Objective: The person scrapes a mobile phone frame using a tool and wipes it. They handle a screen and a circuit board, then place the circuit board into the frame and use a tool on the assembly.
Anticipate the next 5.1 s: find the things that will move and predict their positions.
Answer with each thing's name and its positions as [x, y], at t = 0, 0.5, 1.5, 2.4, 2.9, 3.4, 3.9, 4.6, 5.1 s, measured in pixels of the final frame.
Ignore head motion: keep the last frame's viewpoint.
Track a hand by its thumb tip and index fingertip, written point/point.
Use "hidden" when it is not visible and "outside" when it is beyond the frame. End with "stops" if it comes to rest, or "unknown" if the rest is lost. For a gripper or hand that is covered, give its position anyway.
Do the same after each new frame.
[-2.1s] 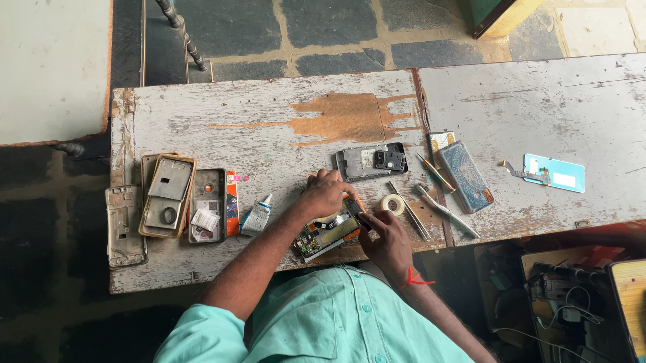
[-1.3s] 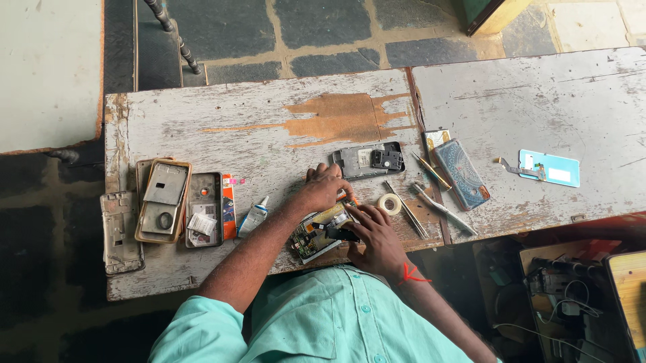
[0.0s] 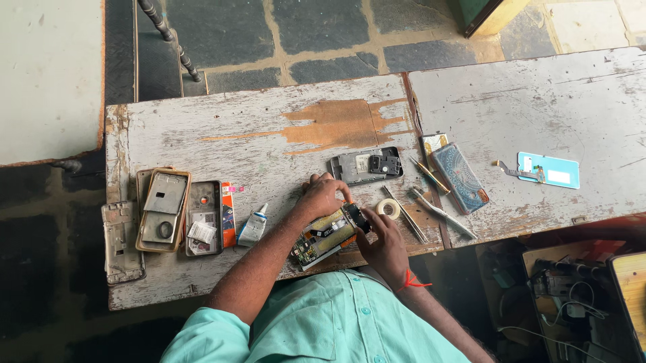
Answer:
opened phone frame on orange base: [323, 238] [324, 236] [328, 235] [322, 225] [315, 227] [309, 227] stops
small black circuit board module: [357, 218] [352, 214] [354, 216] [347, 215] [343, 215] [335, 211] stops
gold screwdriver: [430, 176] [430, 176] [430, 176] [430, 176] [418, 167] [436, 158] [415, 159] [371, 151] [369, 147]
left hand: [339, 209]/[347, 202] [342, 206]/[334, 188] [345, 205]/[340, 201] [354, 223]/[354, 216] [342, 233]/[343, 215] [344, 227]/[336, 212] [341, 222]/[335, 213] [346, 213]/[339, 215] [339, 213]/[338, 210]
right hand: [358, 231]/[363, 209] [354, 229]/[353, 211] [366, 228]/[354, 210] [364, 230]/[357, 224] [422, 181]/[424, 174] [438, 167]/[439, 160] [399, 169]/[401, 151] [365, 150]/[371, 138] [362, 147]/[367, 134]

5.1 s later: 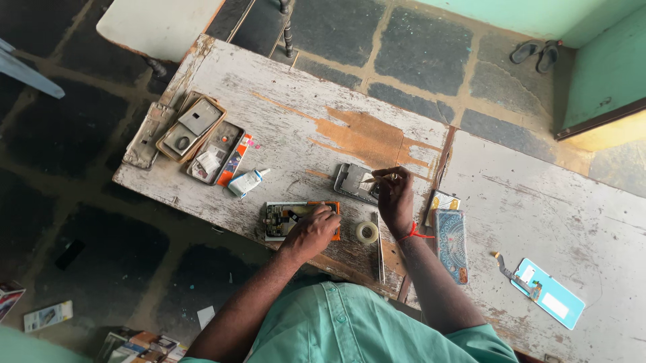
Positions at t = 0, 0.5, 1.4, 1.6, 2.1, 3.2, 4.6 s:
gold screwdriver: [381, 178] [377, 186] [351, 210] [347, 216] [345, 216] [369, 204] [344, 211]
left hand: [333, 226]/[334, 222] [333, 224]/[336, 217] [334, 233]/[334, 226] [336, 231]/[337, 213] [336, 234]/[337, 197] [338, 234]/[339, 201] [338, 234]/[342, 205]
right hand: [382, 178]/[391, 169] [377, 186]/[379, 180] [351, 212]/[351, 210] [348, 220]/[348, 217] [347, 220]/[345, 216] [374, 213]/[375, 203] [351, 213]/[349, 199]

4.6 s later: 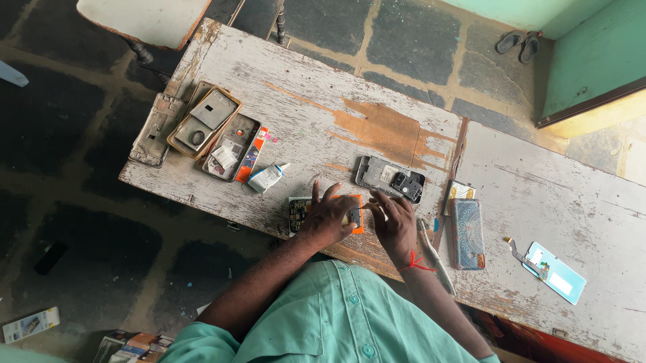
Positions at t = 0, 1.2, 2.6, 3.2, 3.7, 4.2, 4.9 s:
opened phone frame on orange base: [325, 216] [328, 217] [345, 216] [345, 216] [345, 216] [344, 217] [350, 219]
small black circuit board module: [355, 215] [367, 223] stops
gold screwdriver: [369, 206] [449, 203] [426, 211] stops
left hand: [352, 228]/[357, 199] [313, 242]/[306, 193] [329, 236]/[327, 205] [334, 238]/[331, 203] [336, 234]/[331, 201] [326, 220]/[332, 200] [341, 233]/[332, 196]
right hand: [371, 207]/[371, 193] [444, 221]/[444, 214] [345, 220]/[346, 212] [345, 221]/[344, 212] [344, 220]/[343, 211] [343, 221]/[343, 209] [386, 226]/[381, 216]

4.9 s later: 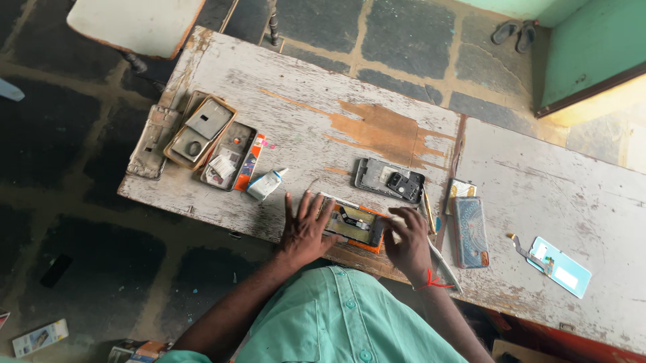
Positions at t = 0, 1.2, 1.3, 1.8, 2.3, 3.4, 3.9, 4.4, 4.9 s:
metal tweezers: [407, 237] [407, 237] [407, 237] [407, 237] [407, 237] [407, 237] [409, 221] [407, 235] [365, 249]
left hand: [342, 238]/[330, 200] [333, 224]/[326, 201] [333, 223]/[329, 207] [328, 217]/[331, 214] [324, 209]/[332, 196] [320, 220]/[326, 200] [329, 219]/[332, 213] [322, 222]/[329, 207] [323, 235]/[325, 209]
right hand: [386, 229]/[381, 219] [353, 229]/[338, 211] [354, 228]/[340, 210] [353, 226]/[350, 209] [342, 235]/[337, 224] [335, 224]/[336, 215] [389, 230]/[401, 224] [399, 250]/[413, 236] [361, 249]/[361, 241]

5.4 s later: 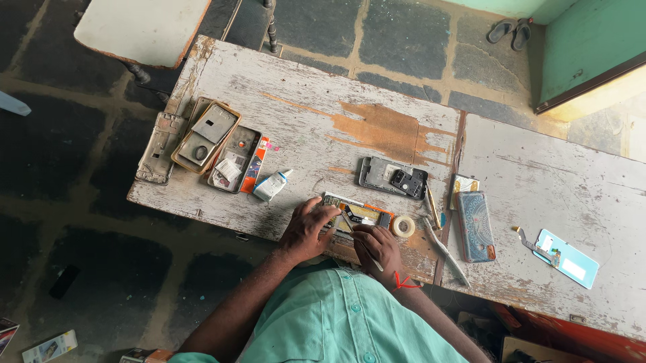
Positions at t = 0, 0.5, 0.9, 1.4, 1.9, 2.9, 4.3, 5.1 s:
metal tweezers: [357, 234] [373, 220] [422, 221] [419, 239] stops
left hand: [333, 230]/[337, 208] [338, 234]/[338, 211] [340, 216]/[332, 215] [333, 213]/[329, 208] [333, 213]/[330, 208] [336, 215]/[329, 208] [351, 229]/[336, 205] [352, 232]/[335, 207]
right hand: [356, 243]/[353, 234] [368, 228]/[367, 222] [417, 236]/[428, 234] [357, 246]/[355, 217] [345, 235]/[343, 206] [358, 216]/[360, 186] [335, 198]/[343, 190] [351, 209]/[337, 199]

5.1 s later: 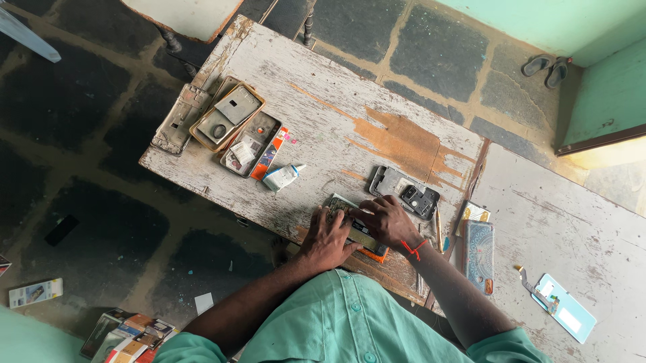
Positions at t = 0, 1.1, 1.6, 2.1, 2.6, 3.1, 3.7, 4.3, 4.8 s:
blue patterned phone cover: [479, 256] [479, 256] [479, 256] [488, 255] [506, 272] stops
silver and yellow phone battery: [474, 215] [474, 215] [474, 215] [474, 215] [478, 225] [507, 235] [371, 237] [365, 233] [368, 232]
left hand: [359, 247]/[346, 219] [356, 253]/[350, 217] [354, 258]/[351, 217] [354, 260]/[351, 217] [354, 252]/[355, 208] [351, 237]/[349, 207] [343, 222]/[340, 219] [344, 223]/[346, 212] [349, 236]/[352, 217]
right hand: [362, 224]/[351, 212] [377, 229]/[361, 214] [487, 259]/[515, 253] [464, 263]/[497, 253] [459, 228]/[488, 224] [523, 234]/[510, 218] [364, 253]/[372, 225] [361, 251]/[362, 228] [373, 251]/[375, 229]

